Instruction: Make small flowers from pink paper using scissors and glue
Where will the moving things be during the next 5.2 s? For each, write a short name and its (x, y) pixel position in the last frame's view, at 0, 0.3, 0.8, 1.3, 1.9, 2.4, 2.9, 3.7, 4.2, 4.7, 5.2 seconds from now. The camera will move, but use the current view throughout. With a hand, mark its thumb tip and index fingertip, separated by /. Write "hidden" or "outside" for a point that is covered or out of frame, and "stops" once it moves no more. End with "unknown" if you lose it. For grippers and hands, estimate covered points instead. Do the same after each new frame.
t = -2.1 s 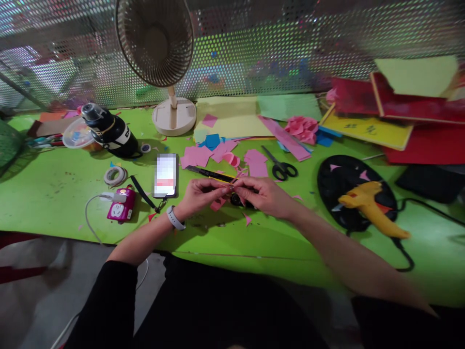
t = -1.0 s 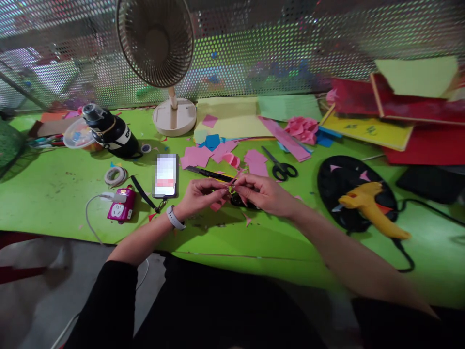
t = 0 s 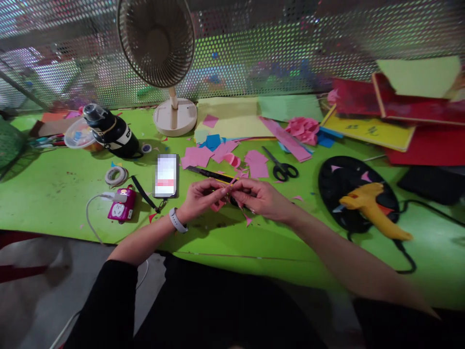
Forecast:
thin wooden stick: (240, 207) (242, 211) hidden hidden hidden hidden hidden hidden (257, 165) (271, 161) (277, 159)
left hand: (227, 192)/(228, 191) (227, 191)/(228, 192) (228, 192)/(228, 189) (228, 194)/(228, 190) (228, 194)/(225, 191) (228, 192)/(228, 189) (227, 191)/(228, 188) (226, 189)/(224, 186) (219, 170)/(216, 169) (227, 175)/(223, 174) (226, 178)/(224, 176)
right hand: (230, 195)/(226, 198) (229, 196)/(227, 197) (229, 194)/(227, 195) (230, 194)/(231, 194) (229, 196)/(226, 195) (230, 192)/(226, 195) (229, 192)/(225, 193) (229, 194)/(230, 195) (259, 167)/(257, 168) (270, 164)/(269, 167) (290, 157)/(288, 158)

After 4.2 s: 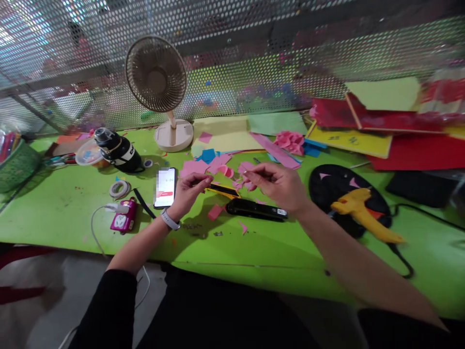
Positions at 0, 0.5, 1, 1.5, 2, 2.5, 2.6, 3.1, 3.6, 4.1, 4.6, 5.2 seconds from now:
small pink paper flower: (226, 171) (226, 171) (226, 171) (226, 171) (226, 171) (226, 171) (226, 171) (226, 171) (228, 169) (232, 161) (226, 164) (217, 164)
thin wooden stick: (243, 174) (262, 172) (268, 169) (273, 167) (279, 164) stops
left hand: (212, 180)/(210, 179) (220, 185)/(217, 184) (219, 188)/(218, 186) (218, 188)/(217, 186) (220, 189)/(220, 187) (223, 194)/(224, 191) (224, 195)/(225, 189) (221, 179)/(223, 176) (226, 170)/(221, 171) (232, 164)/(223, 168) (226, 167)/(216, 170) (214, 162)/(209, 165)
right hand: (246, 176)/(245, 177) (262, 174)/(262, 177) (280, 167)/(278, 168) (283, 162)/(284, 157) (234, 180)/(230, 181) (226, 192)/(221, 189) (229, 191)/(223, 190) (267, 189)/(260, 188) (275, 182)/(268, 182) (299, 170)/(294, 169) (275, 181)/(270, 181) (271, 184)/(266, 182)

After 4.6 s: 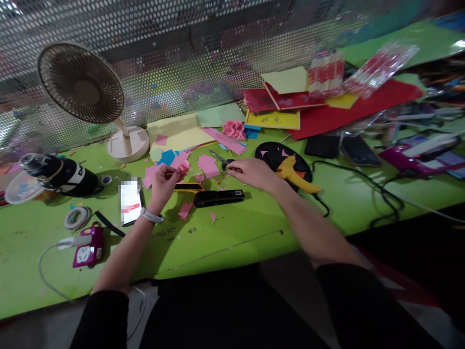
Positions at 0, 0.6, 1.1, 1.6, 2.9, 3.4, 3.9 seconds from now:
yellow hot glue gun: (288, 171) (288, 171) (288, 169) (290, 167) (213, 184) (211, 185) (207, 186)
small pink paper flower: (182, 167) (174, 169) (176, 166) (182, 165) (188, 175) stops
left hand: (182, 169)/(176, 174) (171, 167)/(168, 171) (173, 168)/(171, 170) (181, 174)/(176, 168) (189, 179)/(188, 174) (190, 181)/(189, 176) (191, 182)/(190, 175)
right hand: (229, 171)/(226, 172) (226, 174)/(223, 174) (294, 179)/(295, 165) (294, 180)/(295, 168) (209, 200)/(215, 190) stops

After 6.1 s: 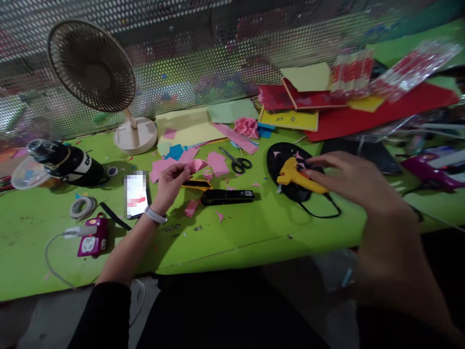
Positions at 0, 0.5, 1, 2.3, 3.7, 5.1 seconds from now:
yellow hot glue gun: (293, 174) (280, 173) stops
small pink paper flower: (195, 167) (186, 158) (184, 157) (191, 162) (207, 174) (208, 172)
left hand: (191, 170)/(191, 167) (182, 164)/(182, 161) (180, 163)/(179, 161) (188, 167)/(187, 166) (206, 185)/(202, 176) (205, 181)/(207, 176)
right hand: (304, 172)/(304, 166) (235, 168)/(233, 170) unknown

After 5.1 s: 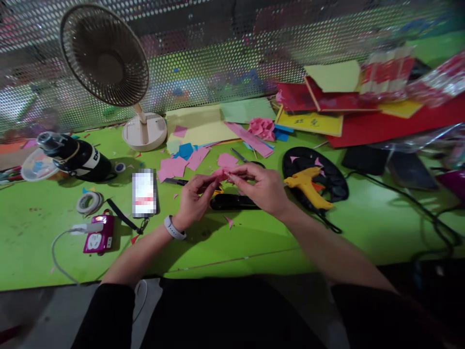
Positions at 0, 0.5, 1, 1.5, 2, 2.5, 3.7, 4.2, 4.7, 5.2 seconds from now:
small pink paper flower: (222, 174) (221, 176) (220, 177) (222, 176) (224, 177) (224, 177) (217, 175) (218, 172) (217, 168) (234, 132)
left hand: (218, 185)/(220, 178) (217, 187)/(221, 181) (217, 188)/(222, 183) (217, 186)/(220, 181) (218, 189)/(223, 184) (216, 189)/(222, 184) (213, 180)/(210, 179) (212, 180)/(210, 178) (204, 171)/(210, 180) (207, 176)/(211, 185)
right hand: (229, 178)/(226, 174) (229, 178)/(226, 177) (227, 180)/(226, 177) (231, 177)/(229, 170) (231, 177)/(227, 170) (229, 180)/(222, 173) (225, 182)/(219, 182) (225, 180)/(219, 179) (232, 171)/(229, 171) (245, 138)/(244, 138)

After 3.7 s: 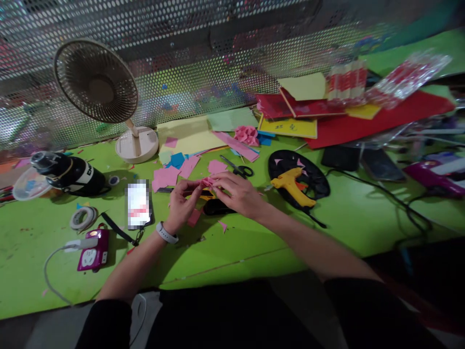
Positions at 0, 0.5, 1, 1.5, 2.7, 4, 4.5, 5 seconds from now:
small pink paper flower: (208, 182) (208, 180) (207, 176) (221, 141) (235, 125) stops
pink paper square: (165, 178) (165, 178) (165, 178) (165, 178) (165, 178) hidden (200, 164) (205, 186)
left hand: (203, 187)/(201, 186) (203, 188)/(201, 185) (195, 180)/(202, 188) (198, 184)/(203, 192) (214, 202)/(215, 209) (209, 195)/(210, 203) (181, 174)/(178, 166) (200, 181)/(198, 183)
right hand: (214, 189)/(209, 189) (215, 187)/(209, 186) (220, 178)/(217, 178) (231, 147)/(230, 146) (172, 178)/(179, 175) unknown

